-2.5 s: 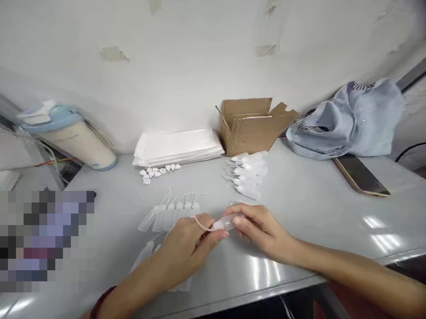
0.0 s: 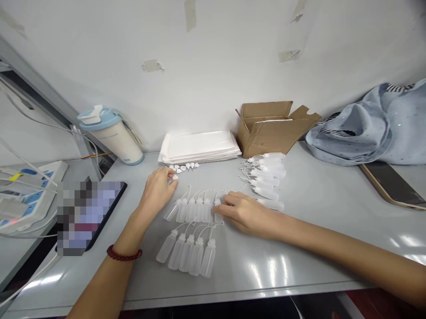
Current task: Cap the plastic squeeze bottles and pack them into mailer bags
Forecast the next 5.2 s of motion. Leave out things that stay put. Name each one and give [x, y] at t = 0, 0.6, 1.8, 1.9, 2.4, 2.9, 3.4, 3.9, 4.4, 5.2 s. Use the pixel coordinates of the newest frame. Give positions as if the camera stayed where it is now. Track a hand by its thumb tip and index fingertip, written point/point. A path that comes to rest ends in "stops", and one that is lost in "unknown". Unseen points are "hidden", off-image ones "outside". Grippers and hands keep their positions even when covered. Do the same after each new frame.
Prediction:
translucent squeeze bottle: [218, 211] [237, 205] [239, 214] [240, 214] [238, 215] [242, 216] [242, 212] [245, 217] [243, 214] [249, 223]
white needle-tip cap: [175, 177] [209, 193] [226, 212] [226, 212] [226, 212] [229, 212] [230, 212] [236, 217] [230, 213] [240, 225]
left hand: [175, 179]/[176, 174] [212, 195]/[214, 195] [227, 211]/[227, 220] [226, 213]/[232, 216] [229, 208]/[228, 219] [229, 213]/[235, 213] [230, 207]/[218, 229] [233, 222]/[237, 223] [232, 208]/[221, 231] [239, 229]/[234, 236]
right hand: [225, 212]/[217, 215] [235, 213]/[232, 209] [242, 219]/[237, 211] [241, 217]/[240, 211] [240, 215]/[240, 210] [242, 211]/[240, 207] [238, 218]/[237, 212] [243, 205]/[250, 220] [242, 222]/[233, 212] [243, 214]/[263, 228]

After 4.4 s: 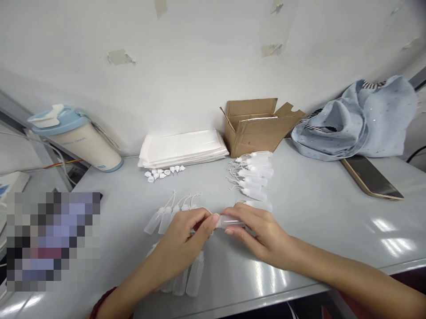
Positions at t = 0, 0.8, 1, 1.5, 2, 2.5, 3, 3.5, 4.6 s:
translucent squeeze bottle: [230, 222] [235, 232] [233, 231] [229, 229] [261, 154] [257, 157] [257, 157] [257, 157] hidden
translucent squeeze bottle: [195, 276] [195, 276] [195, 276] [195, 276] [195, 276] [195, 276] [195, 276] [195, 276] [218, 250]
white needle-tip cap: [216, 221] [226, 233] [223, 231] [218, 230] [253, 150] hidden hidden hidden hidden
white needle-tip cap: hidden hidden hidden hidden hidden hidden [165, 184] [169, 187] [190, 197]
left hand: [218, 216]/[207, 242] [225, 238]/[221, 245] [223, 237]/[217, 245] [216, 218]/[209, 244] [160, 180]/[165, 177] [160, 181]/[168, 178] [163, 187]/[169, 188] [166, 191]/[173, 181] [193, 200]/[195, 194]
right hand: [229, 230]/[220, 219] [229, 222]/[250, 235] [226, 219]/[246, 235] [230, 232]/[220, 227] [266, 160]/[259, 151] [267, 155]/[257, 147] [247, 189]/[233, 182] [218, 300]/[195, 294] [219, 272]/[229, 277]

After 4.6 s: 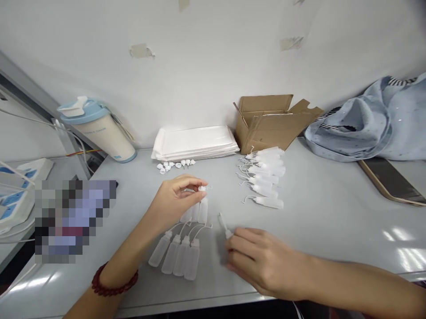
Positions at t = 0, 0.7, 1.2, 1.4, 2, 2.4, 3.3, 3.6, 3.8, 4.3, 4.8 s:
translucent squeeze bottle: [231, 239] [245, 231] [241, 225] [242, 223] [241, 222] [243, 221] [244, 219] [244, 222] [244, 220] [245, 221] [248, 222]
white needle-tip cap: [202, 189] [214, 203] [231, 217] [232, 217] [230, 219] [234, 220] stops
left hand: [205, 192]/[207, 187] [219, 204]/[217, 204] [236, 214]/[232, 215] [235, 215]/[232, 217] [233, 220]/[229, 222] [234, 220]/[233, 223] [236, 213]/[234, 224] [234, 220]/[239, 222] [238, 219]/[236, 227] [238, 220]/[238, 230] [237, 220]/[235, 237]
right hand: [229, 262]/[239, 268] [244, 234]/[253, 242] [241, 230]/[249, 241] [245, 231]/[248, 240] [252, 230]/[247, 239] [244, 227]/[256, 234] [247, 223]/[256, 225] [244, 220]/[256, 218] [245, 223]/[257, 221] [243, 228]/[239, 220] [242, 231]/[237, 216]

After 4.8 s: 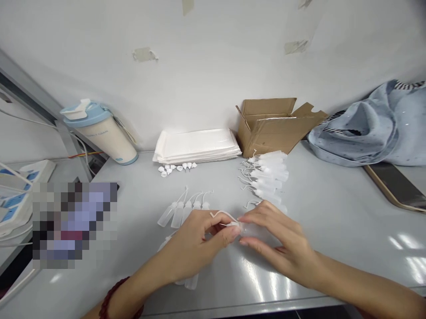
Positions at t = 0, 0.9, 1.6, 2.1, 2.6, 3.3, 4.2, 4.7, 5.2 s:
translucent squeeze bottle: [251, 230] [251, 227] [252, 231] [247, 227] [251, 227] [252, 226] [257, 231] [261, 192] [274, 170]
white needle-tip cap: [236, 226] [238, 227] [239, 232] [234, 226] [236, 226] [236, 223] [237, 233] [246, 191] hidden
left hand: [239, 228]/[238, 245] [240, 233]/[243, 237] [241, 236]/[241, 244] [237, 222]/[231, 249] [237, 231]/[233, 249] [236, 229]/[237, 241] [239, 237]/[236, 248] [201, 187]/[202, 195] [162, 180]/[168, 171]
right hand: [245, 239]/[240, 224] [251, 232]/[246, 224] [247, 238]/[243, 228] [253, 237]/[243, 222] [254, 231]/[244, 231] [256, 233]/[244, 220] [251, 231]/[246, 241] [259, 196]/[251, 191] [269, 175]/[266, 168]

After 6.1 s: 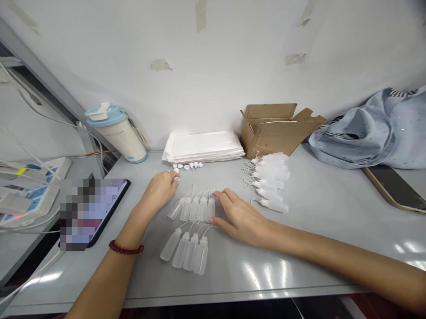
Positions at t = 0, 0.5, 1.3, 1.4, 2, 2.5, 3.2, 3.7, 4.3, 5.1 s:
translucent squeeze bottle: [211, 209] [211, 209] [228, 198] [239, 200] [248, 212] [247, 217] [246, 208] [246, 215] [246, 215] [251, 216]
white needle-tip cap: [176, 179] [184, 180] [201, 181] [212, 190] [229, 199] [230, 206] [227, 205] [230, 210] [232, 207] [236, 213]
left hand: [177, 179]/[180, 179] [180, 181]/[186, 182] [203, 181]/[202, 184] [215, 194]/[215, 194] [232, 200]/[239, 201] [234, 206]/[240, 215] [231, 206]/[236, 212] [236, 211]/[237, 219] [235, 204]/[235, 216] [239, 214]/[243, 216]
right hand: [214, 220]/[213, 199] [207, 222]/[210, 202] [223, 211]/[227, 190] [235, 214]/[236, 190] [256, 228]/[235, 195] [257, 227]/[236, 204] [253, 210]/[239, 207] [246, 223]/[230, 207] [247, 216]/[240, 212] [252, 207]/[248, 208]

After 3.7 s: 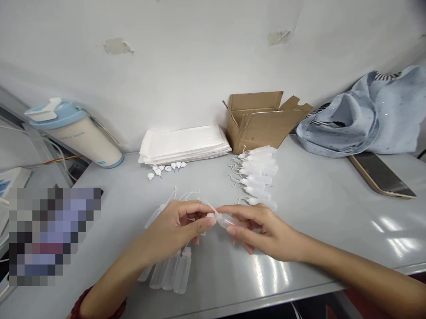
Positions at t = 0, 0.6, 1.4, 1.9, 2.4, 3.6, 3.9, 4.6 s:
white needle-tip cap: [211, 217] [214, 214] [218, 220] [217, 221] [219, 219] [219, 221] [218, 221] [221, 217]
left hand: [217, 218]/[220, 226] [216, 210]/[217, 222] [220, 221]/[226, 222] [221, 213]/[212, 238] [224, 224]/[223, 224] [222, 225]/[226, 220] [222, 220]/[219, 234] [223, 220]/[225, 221]
right hand: [228, 231]/[212, 212] [229, 224]/[223, 217] [234, 213]/[231, 212] [232, 221]/[228, 216] [232, 207]/[231, 214] stops

